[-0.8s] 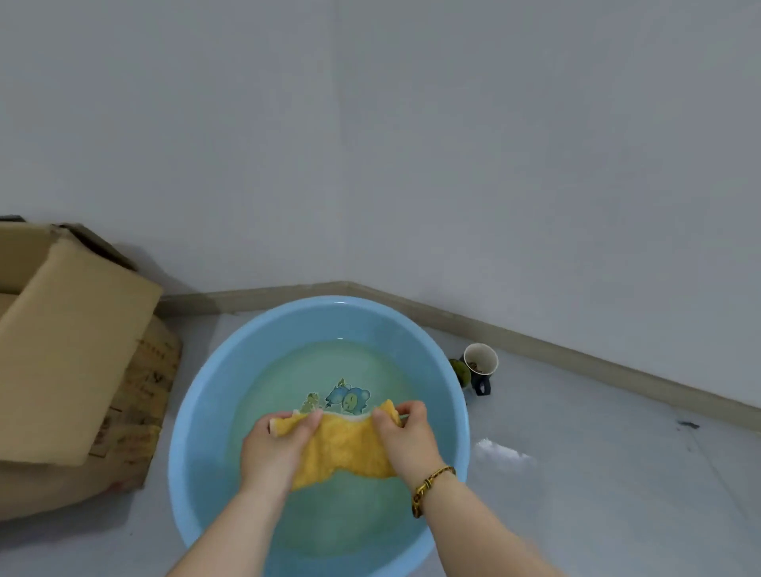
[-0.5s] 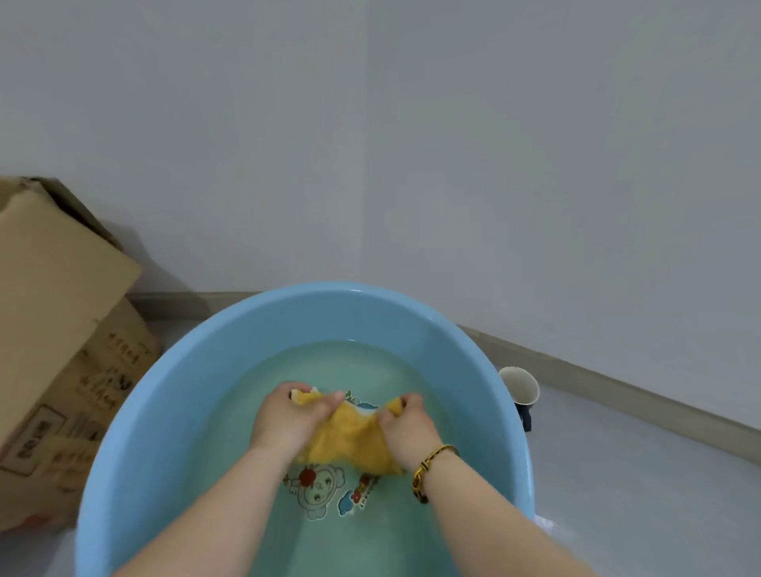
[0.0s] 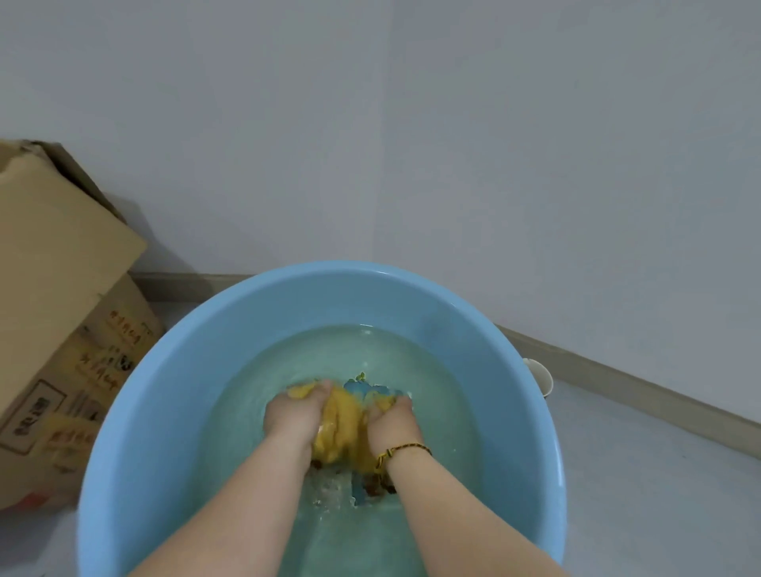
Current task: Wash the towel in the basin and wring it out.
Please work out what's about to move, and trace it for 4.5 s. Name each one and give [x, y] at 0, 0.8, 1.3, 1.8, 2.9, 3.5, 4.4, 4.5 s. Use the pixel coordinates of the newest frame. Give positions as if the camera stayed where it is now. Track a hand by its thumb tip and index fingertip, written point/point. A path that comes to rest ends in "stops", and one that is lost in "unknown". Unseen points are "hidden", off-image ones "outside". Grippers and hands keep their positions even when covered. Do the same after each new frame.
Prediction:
yellow towel with white trim: [342, 426] [342, 408] [340, 434] [338, 411] [338, 349] [325, 421] [351, 376] [335, 393]
left hand: [328, 377]/[311, 392] [323, 355]/[326, 377] [339, 375]/[307, 389] [303, 348]/[301, 363] [327, 278]/[359, 309] [352, 479]/[369, 456] [364, 356]/[323, 337] [314, 309]/[332, 356]
right hand: [378, 402]/[386, 395] [345, 336]/[350, 364] [350, 395]/[377, 394] [352, 366]/[360, 368] [331, 391]/[329, 313] [373, 375]/[307, 339] [371, 397]/[381, 377] [367, 419]/[368, 376]

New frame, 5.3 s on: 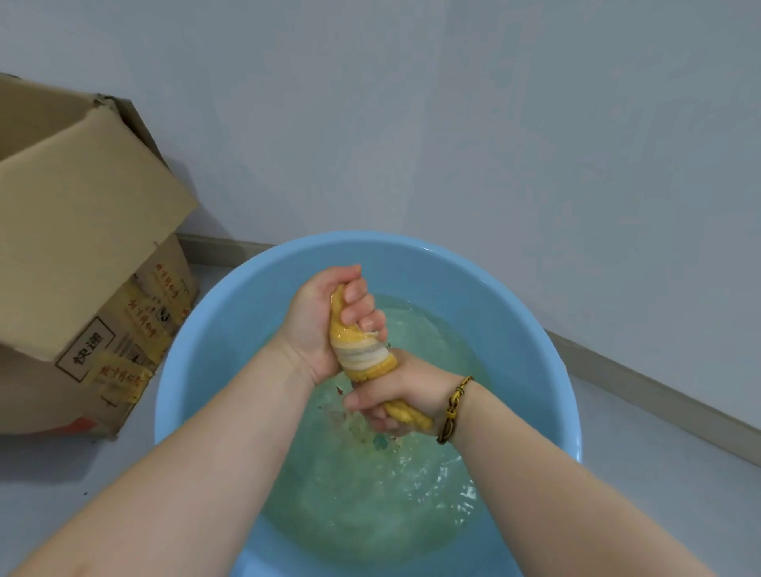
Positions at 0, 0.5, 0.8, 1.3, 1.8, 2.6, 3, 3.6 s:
yellow towel with white trim: [363, 355] [394, 395] [401, 355] [420, 358] [461, 353] [522, 328] [535, 333] [589, 395]
left hand: [366, 272]/[356, 302] [405, 448]/[417, 424] [381, 357]/[389, 355] [401, 346]/[405, 320] [473, 383]/[447, 328] [538, 358]/[536, 333] [506, 279]/[525, 287] [552, 395]/[548, 368]
right hand: [336, 415]/[375, 410] [407, 320]/[402, 328] [416, 344]/[411, 350] [408, 377]/[411, 327] [479, 317]/[467, 335] [542, 306]/[539, 308] [571, 387]/[558, 343] [591, 365]/[589, 353]

